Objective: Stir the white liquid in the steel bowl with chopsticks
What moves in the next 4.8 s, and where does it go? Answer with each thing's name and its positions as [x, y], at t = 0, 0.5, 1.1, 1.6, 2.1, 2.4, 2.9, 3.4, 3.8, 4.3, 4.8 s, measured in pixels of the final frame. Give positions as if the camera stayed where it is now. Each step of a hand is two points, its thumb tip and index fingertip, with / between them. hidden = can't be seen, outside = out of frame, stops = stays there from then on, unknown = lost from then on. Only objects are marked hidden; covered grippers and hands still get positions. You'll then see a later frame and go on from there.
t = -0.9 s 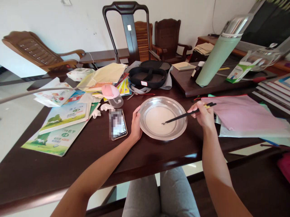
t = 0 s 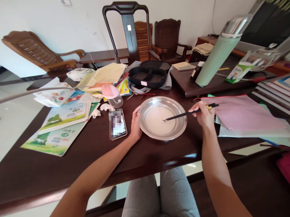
pair of black chopsticks: [191, 113] [190, 113] [184, 116] [183, 116] [183, 114] [190, 113] [189, 114] [187, 115] [190, 114] [186, 116] [183, 116]
right hand: [199, 101]/[194, 111] [197, 102]/[194, 111] [190, 106]/[187, 113] [190, 107]/[186, 114] [189, 107]/[186, 113] [198, 103]/[194, 112] [197, 103]/[192, 112] [194, 104]/[191, 113] [197, 103]/[193, 112] [193, 105]/[190, 113] [190, 106]/[188, 114]

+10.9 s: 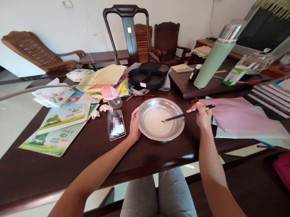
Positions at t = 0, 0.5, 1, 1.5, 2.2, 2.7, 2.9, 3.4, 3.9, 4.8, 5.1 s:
pair of black chopsticks: [189, 113] [191, 115] [189, 116] [185, 117] [189, 113] [190, 113] [183, 117] [181, 116] [182, 113] [180, 114] [183, 116]
right hand: [196, 102]/[193, 111] [197, 102]/[194, 111] [196, 103]/[193, 112] [191, 105]/[190, 112] [196, 102]/[193, 110] [198, 102]/[195, 111] [189, 105]/[187, 113] stops

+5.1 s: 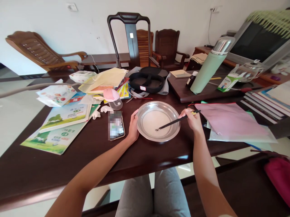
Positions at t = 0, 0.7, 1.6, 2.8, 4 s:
pair of black chopsticks: [179, 119] [184, 115] [184, 117] [180, 116] [176, 117]
right hand: [185, 109]/[183, 117] [190, 106]/[187, 114] [191, 106]/[188, 115] [186, 107]/[183, 114] [182, 110]/[180, 115]

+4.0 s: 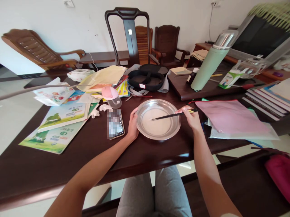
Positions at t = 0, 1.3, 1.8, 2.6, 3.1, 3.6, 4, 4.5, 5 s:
pair of black chopsticks: [176, 115] [176, 115] [179, 114] [176, 114] [182, 114] [183, 114] [183, 114] [180, 116] [176, 116]
right hand: [183, 107]/[180, 113] [182, 107]/[181, 114] [185, 105]/[183, 112] [183, 107]/[180, 114] [188, 104]/[184, 112] [188, 105]/[185, 113] [189, 104]/[185, 113] [186, 106]/[183, 114] [182, 110]/[180, 116]

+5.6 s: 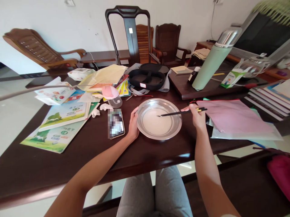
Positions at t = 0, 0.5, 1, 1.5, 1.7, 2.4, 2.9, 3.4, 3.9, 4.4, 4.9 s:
pair of black chopsticks: [183, 112] [186, 114] [185, 115] [180, 117] [179, 113] [179, 117] [177, 116] [177, 114] [182, 112] [184, 114] [185, 115]
right hand: [190, 104]/[186, 112] [193, 103]/[189, 112] [191, 105]/[187, 113] [186, 107]/[183, 114] [185, 106]/[182, 113] [184, 108]/[182, 115] [182, 109]/[180, 115] [183, 108]/[181, 114] [188, 104]/[185, 112] [191, 104]/[187, 113] [191, 105]/[186, 113]

